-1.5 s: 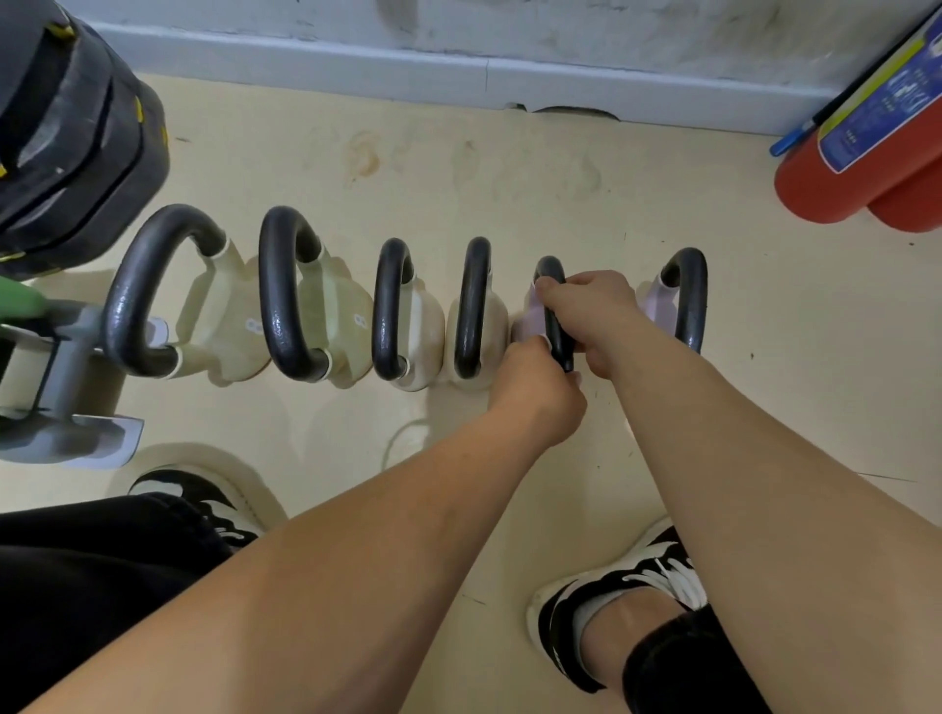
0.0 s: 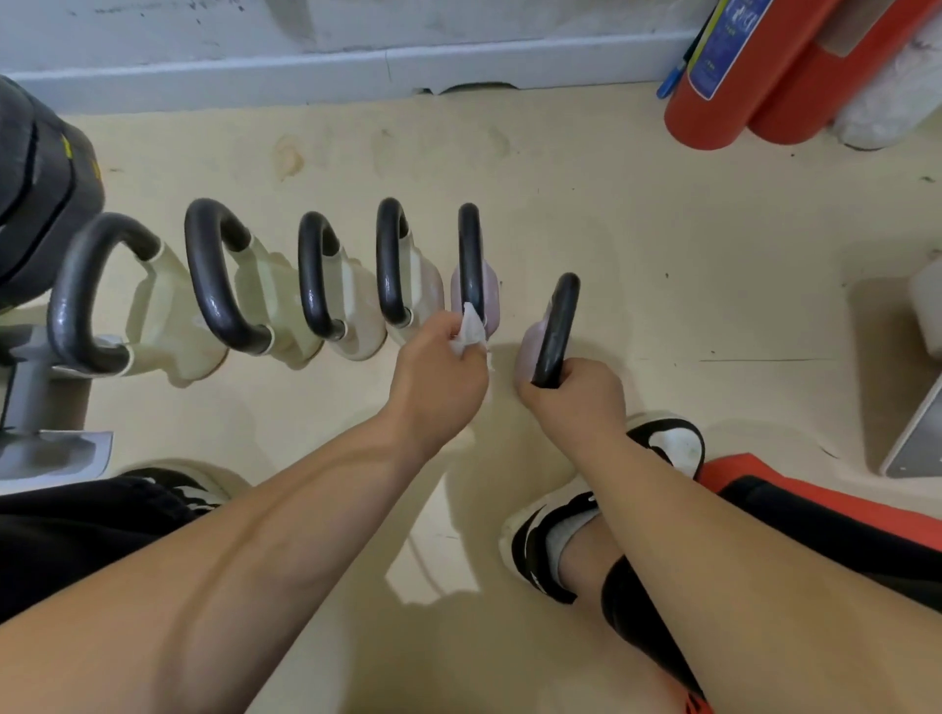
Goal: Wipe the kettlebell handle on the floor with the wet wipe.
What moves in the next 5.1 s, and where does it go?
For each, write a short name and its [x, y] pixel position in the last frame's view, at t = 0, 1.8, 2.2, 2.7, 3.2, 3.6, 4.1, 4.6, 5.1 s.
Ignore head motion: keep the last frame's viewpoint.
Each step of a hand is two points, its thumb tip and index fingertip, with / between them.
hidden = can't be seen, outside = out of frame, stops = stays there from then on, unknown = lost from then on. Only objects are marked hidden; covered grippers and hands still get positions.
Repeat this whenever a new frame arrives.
small purple kettlebell with black handle: [549, 336] [555, 349] [554, 345] [552, 346] [572, 306] [562, 335] [551, 368] [560, 320] [559, 320]
white wet wipe: [469, 330] hidden [534, 365] [532, 409] [567, 286] hidden hidden hidden [551, 331]
left hand: [472, 338]/[473, 350] [578, 310]/[558, 289] [537, 385]/[551, 335] [531, 415]/[542, 370] [554, 378]/[567, 297] [560, 332]/[562, 294] [572, 295]/[567, 303] [569, 338]/[555, 331] [535, 402]/[549, 326]
right hand: [522, 377]/[532, 397] [551, 274]/[570, 289] [554, 268]/[570, 281] [556, 269]/[570, 282] [590, 260]/[571, 280] [606, 294]/[576, 309] [606, 301]/[584, 311] [580, 303]/[564, 313] [584, 303]/[568, 318]

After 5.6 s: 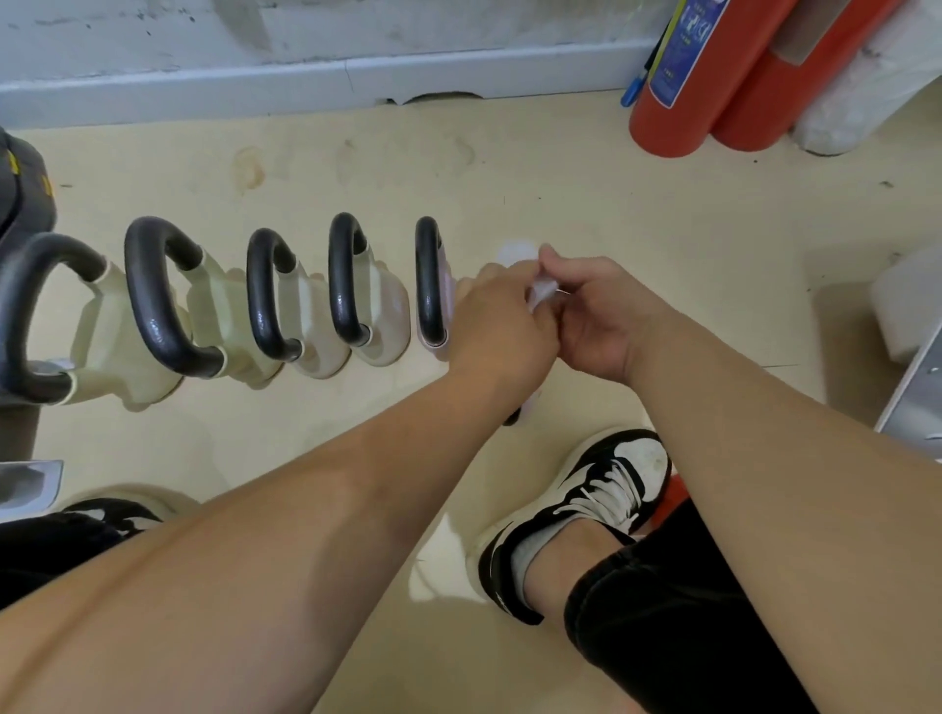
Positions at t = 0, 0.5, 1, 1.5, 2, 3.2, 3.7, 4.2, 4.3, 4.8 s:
small purple kettlebell with black handle: [523, 397] [512, 355] [514, 357] [513, 339] [507, 356] [507, 361] [525, 322] [521, 343] [515, 400] [516, 398]
white wet wipe: [527, 272] [496, 288] [495, 302] [491, 356] [472, 419] [444, 378] [510, 322] [513, 327] [540, 273] [519, 385]
left hand: [546, 291]/[558, 282] [518, 362]/[503, 343] [489, 399]/[496, 412] [410, 457]/[423, 431] [431, 474]/[449, 447] [434, 400]/[455, 402] [529, 327]/[543, 329] [499, 338]/[517, 351] [534, 323]/[549, 323] [504, 374]/[504, 373]
right hand: [540, 262]/[514, 281] [508, 292]/[498, 301] [502, 316]/[497, 306] [474, 378]/[515, 335] [519, 393]/[507, 391] [516, 330]/[522, 363] [531, 320]/[535, 322] [577, 300]/[542, 318] [589, 308]/[558, 318] [568, 343]/[550, 348]

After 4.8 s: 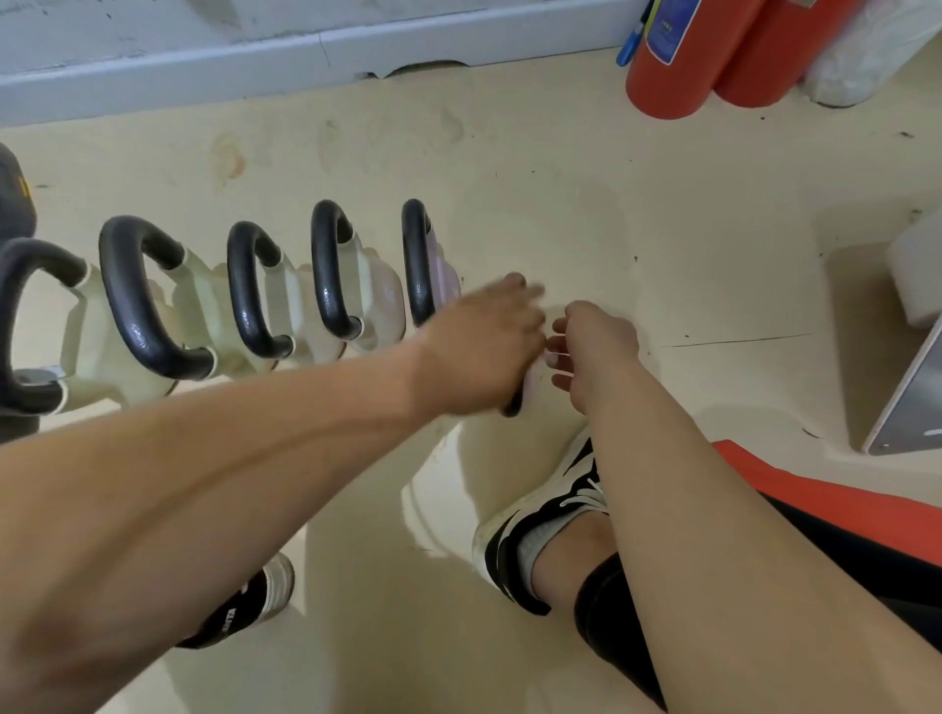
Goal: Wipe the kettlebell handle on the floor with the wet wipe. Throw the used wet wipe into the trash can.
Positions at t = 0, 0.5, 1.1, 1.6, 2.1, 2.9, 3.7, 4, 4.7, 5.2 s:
small purple kettlebell with black handle: [515, 386] [508, 347] [518, 342] [515, 330] [511, 245] [513, 259] [497, 263] [497, 263] [497, 263] hidden
white wet wipe: [517, 373] [502, 480] [489, 327] [525, 302] [518, 212] hidden [461, 377] [207, 326] outside hidden
left hand: [501, 362]/[502, 360] [448, 472]/[474, 456] [505, 339]/[529, 354] [509, 291]/[520, 274] [500, 199]/[525, 207] [498, 212]/[500, 215] [426, 326]/[465, 304] [139, 277]/[156, 266] outside unknown
right hand: [567, 326]/[549, 331] [528, 313]/[519, 335] [532, 293]/[534, 323] [540, 281]/[518, 318] [539, 209]/[509, 238] [549, 243]/[522, 262] [527, 215]/[521, 230] [176, 253]/[195, 264] unknown

